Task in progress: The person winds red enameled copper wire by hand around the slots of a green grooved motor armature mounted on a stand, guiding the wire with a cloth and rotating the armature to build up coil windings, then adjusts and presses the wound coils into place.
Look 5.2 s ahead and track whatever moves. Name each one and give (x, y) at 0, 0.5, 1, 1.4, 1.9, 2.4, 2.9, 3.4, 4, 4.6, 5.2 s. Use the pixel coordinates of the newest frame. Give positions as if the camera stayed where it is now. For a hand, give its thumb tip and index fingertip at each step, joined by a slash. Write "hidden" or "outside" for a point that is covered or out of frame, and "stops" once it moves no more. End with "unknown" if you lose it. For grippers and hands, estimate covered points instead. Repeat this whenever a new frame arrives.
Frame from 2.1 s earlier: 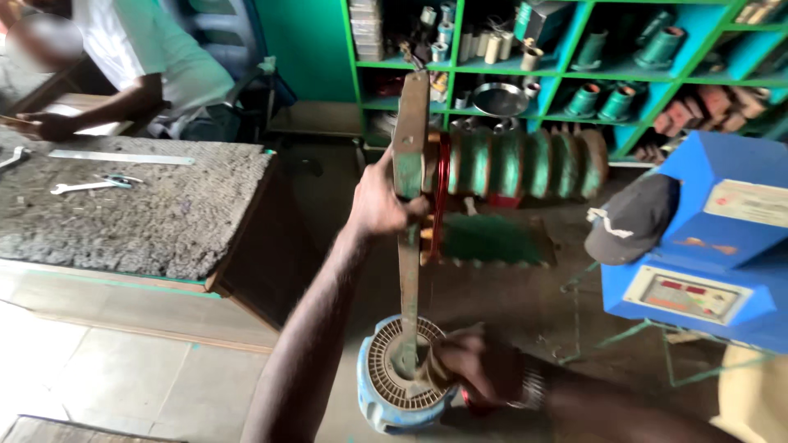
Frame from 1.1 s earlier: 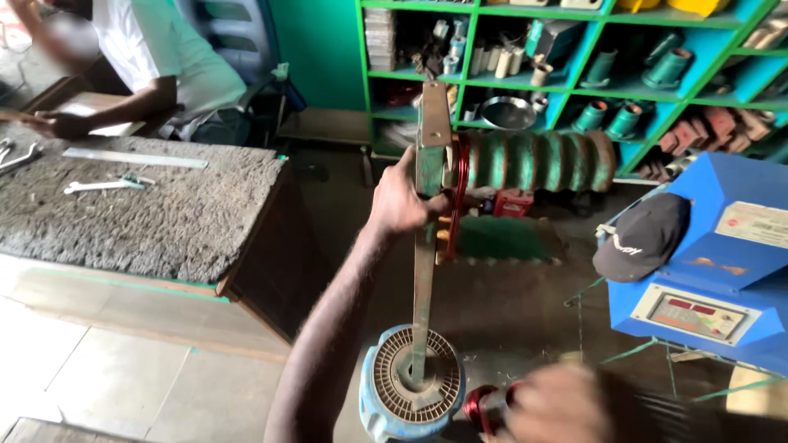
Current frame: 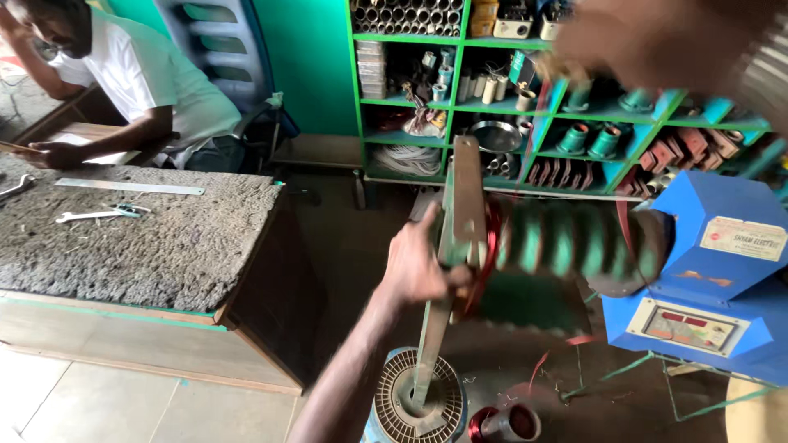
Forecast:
green grooved winding form with metal bar: (523, 261) (501, 272) (505, 264) (488, 265) (466, 231) (516, 260) (471, 235) (518, 255) (485, 222) (525, 311) (507, 239)
red enameled copper wire: (489, 252) (451, 260) (455, 252) (438, 259) (428, 233) (482, 250) (428, 234) (479, 242) (449, 218) (479, 284) (482, 236)
small tan cloth: (550, 68) (526, 87) (491, 190) (462, 271) (427, 372) (529, 85) (427, 324) (520, 91) (456, 395) (479, 201) (571, 196)
left hand: (464, 275)/(432, 201) (440, 286)/(429, 220) (441, 276)/(431, 212) (426, 279)/(427, 227) (421, 247)/(406, 202) (455, 269)/(432, 203) (416, 250)/(405, 203) (453, 262)/(437, 203) (436, 234)/(423, 175) (456, 306)/(439, 244) (454, 252)/(423, 187)
right hand: (593, 108)/(552, 110) (526, 99)/(516, 98) (443, 264)/(432, 263) (500, 230)/(498, 220) (435, 364)/(429, 359) (538, 92)/(514, 88) (425, 323)/(422, 317) (540, 108)/(510, 108) (475, 400)/(468, 381) (488, 190)/(469, 184) (614, 212)/(596, 196)

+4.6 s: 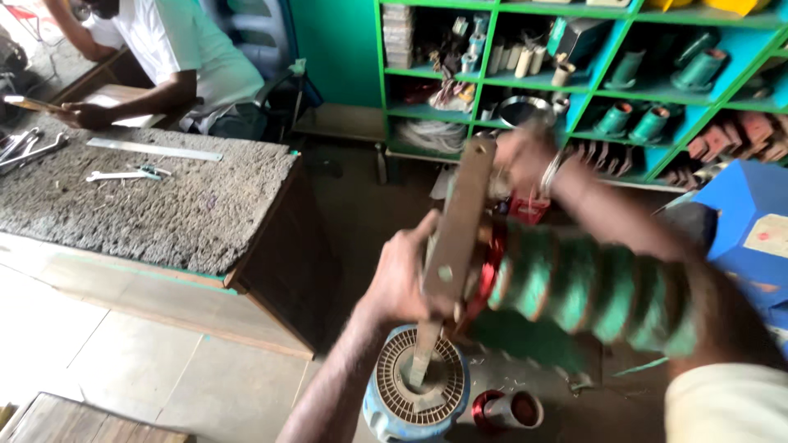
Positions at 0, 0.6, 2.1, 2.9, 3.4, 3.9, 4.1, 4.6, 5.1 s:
green grooved winding form with metal bar: (532, 302) (523, 224) (508, 236) (540, 250) (546, 301) (525, 268) (519, 250) (510, 241) (510, 228)
red enameled copper wire: (491, 268) (489, 219) (457, 220) (503, 232) (516, 263) (510, 223) (502, 214) (478, 224) (471, 217)
small tan cloth: (499, 182) (592, 182) hidden (509, 164) (515, 195) (501, 162) (496, 148) (484, 152) (479, 145)
left hand: (460, 290)/(448, 224) (465, 234)/(438, 164) (444, 242)/(442, 193) (474, 265)/(454, 190) (478, 313)/(451, 223) (460, 281)/(439, 201) (455, 265)/(439, 188) (442, 263)/(410, 208) (378, 301)/(367, 337)
right hand: (509, 171)/(489, 163) (640, 202)/(620, 183) (451, 285)/(448, 273) (530, 145)/(512, 145) (552, 185)/(524, 173) (543, 187)/(512, 175) (539, 185)/(506, 172) (522, 165)/(488, 153) (509, 152)/(471, 140)

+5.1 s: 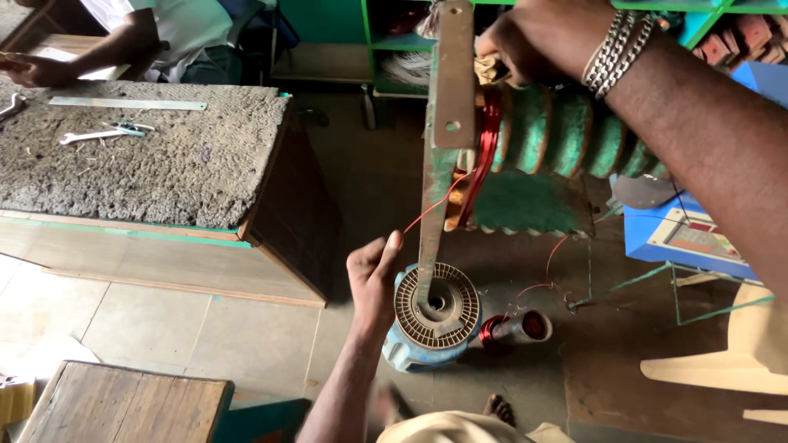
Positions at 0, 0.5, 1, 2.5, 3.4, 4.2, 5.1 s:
green grooved winding form with metal bar: (523, 154) (519, 149) (519, 146) (497, 148) (515, 143) (508, 132) (513, 122)
red enameled copper wire: (485, 145) (484, 136) (486, 123) (444, 152) (443, 156) (439, 166) (454, 156)
small tan cloth: (489, 68) (486, 62) (487, 57) hidden (627, 40) (452, 295) (461, 314)
left hand: (396, 239)/(389, 275) (387, 279)/(390, 292) (478, 173)/(471, 166) (486, 149)/(480, 89) (463, 150)/(452, 103) (455, 143)/(456, 93) (471, 132)/(477, 71)
right hand: (521, 73)/(479, 63) (507, 63)/(477, 50) (513, 64)/(477, 50) (473, 51)/(481, 39) (631, 37)/(616, 35) (445, 290)/(453, 280) (471, 294)/(457, 290)

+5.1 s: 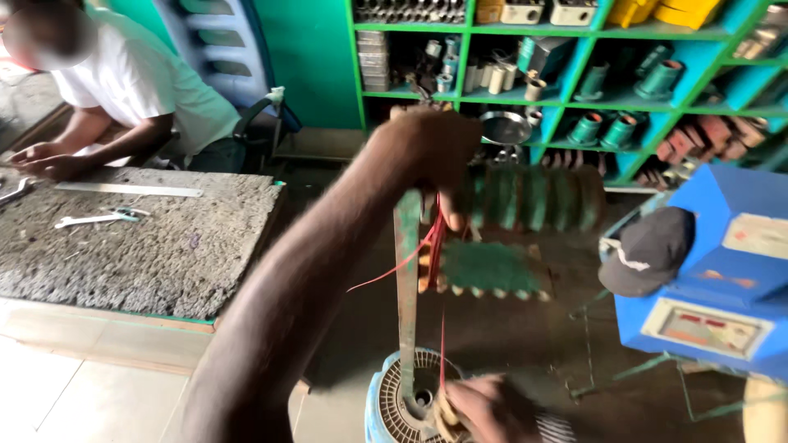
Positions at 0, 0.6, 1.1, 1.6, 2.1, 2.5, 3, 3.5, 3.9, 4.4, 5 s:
green grooved winding form with metal bar: (486, 221) (489, 245) (520, 263) (498, 214) (493, 233) (508, 260) (498, 208) (489, 212) (516, 272) (511, 255) (504, 229)
red enameled copper wire: (437, 244) (419, 273) (450, 283) (439, 243) (429, 259) (448, 280) (449, 238) (443, 234) (475, 266) (468, 262) (470, 246)
small tan cloth: (446, 416) (496, 249) (555, 52) (479, 235) (432, 349) (514, 49) (535, 369) (448, 411) (481, 279) (532, 67) (574, 177)
left hand: (445, 231)/(452, 172) (418, 240)/(426, 193) (464, 262)/(466, 216) (442, 220)/(442, 187) (427, 232)/(437, 200) (434, 249)/(440, 206) (439, 214)/(446, 177) (433, 217)/(438, 180) (439, 261)/(449, 204) (440, 247)/(444, 205) (443, 224)/(448, 187)
right hand: (457, 392)/(441, 387) (459, 243)/(437, 238) (579, 92)/(538, 80) (553, 438)/(514, 422) (456, 342)/(433, 325) (530, 109)/(500, 98) (583, 324)/(548, 329) (481, 405)/(451, 397) (484, 198)/(457, 179) (564, 127)/(528, 103) (623, 199)/(580, 177)

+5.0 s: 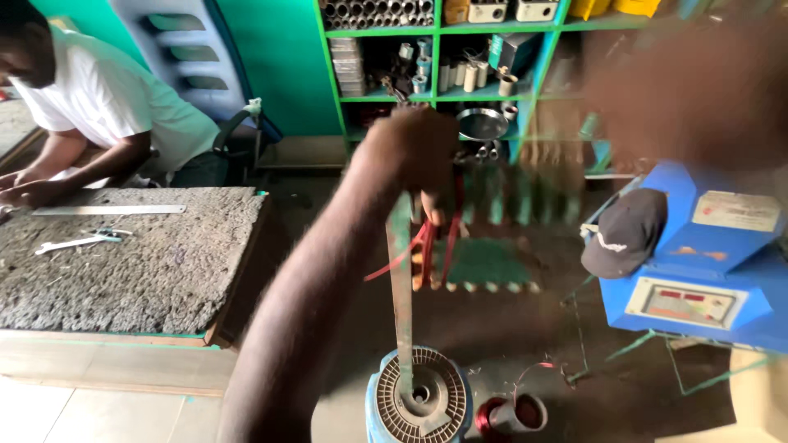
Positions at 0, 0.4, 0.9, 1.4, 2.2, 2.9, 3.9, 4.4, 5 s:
green grooved winding form with metal bar: (483, 221) (469, 204) (498, 261) (513, 250) (498, 251) (510, 264) (480, 207) (492, 231) (514, 263)
red enameled copper wire: (449, 240) (435, 222) (459, 263) (479, 253) (459, 257) (470, 267) (452, 211) (459, 239) (480, 261)
small tan cloth: (542, 166) (454, 400) (482, 240) (511, 77) hidden hidden (500, 412) (487, 266) (476, 147)
left hand: (423, 221)/(426, 185) (417, 206)/(426, 179) (428, 251)/(431, 211) (451, 242)/(462, 194) (422, 248)/(425, 207) (430, 256)/(436, 211) (430, 211)/(428, 178) (427, 223)/(439, 181) (446, 260)/(461, 211)
right hand: (588, 183)/(546, 166) (474, 389)/(442, 381) (449, 242)/(425, 233) (531, 98)/(499, 96) (442, 167)/(437, 167) (470, 188)/(448, 170) (518, 391)/(500, 388) (456, 267)/(442, 264) (476, 154)/(474, 146)

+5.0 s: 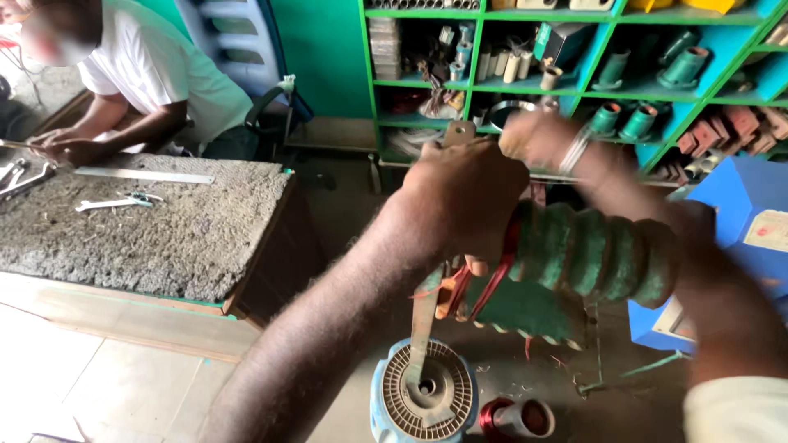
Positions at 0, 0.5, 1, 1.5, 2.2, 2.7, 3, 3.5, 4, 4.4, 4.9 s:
green grooved winding form with metal bar: (539, 268) (523, 222) (521, 215) (537, 265) (523, 251) (535, 269) (510, 228) (543, 281) (522, 237) (509, 217) (535, 274)
red enameled copper wire: (502, 261) (496, 229) (483, 227) (494, 259) (481, 254) (498, 263) (477, 236) (503, 270) (485, 240) (474, 223) (495, 265)
small tan cloth: (511, 141) (584, 226) (466, 427) hidden hidden (559, 48) (442, 359) (522, 138) (549, 161) (449, 367) hidden
left hand: (467, 257)/(488, 208) (472, 221)/(480, 173) (469, 212)/(481, 166) (468, 253)/(484, 201) (454, 247)/(478, 196) (472, 250)/(481, 204) (449, 227)/(460, 183) (470, 268)/(490, 215) (459, 233)/(469, 180) (453, 214)/(456, 182) (460, 259)/(475, 207)
right hand: (510, 149)/(508, 140) (635, 207)/(619, 200) (504, 403)/(486, 399) (497, 250)/(483, 239) (477, 272)/(478, 259) (568, 98)/(565, 90) (471, 355)/(463, 349) (516, 141)/(503, 139) (599, 163)/(579, 162) (476, 357)/(462, 358) (504, 177)/(487, 176)

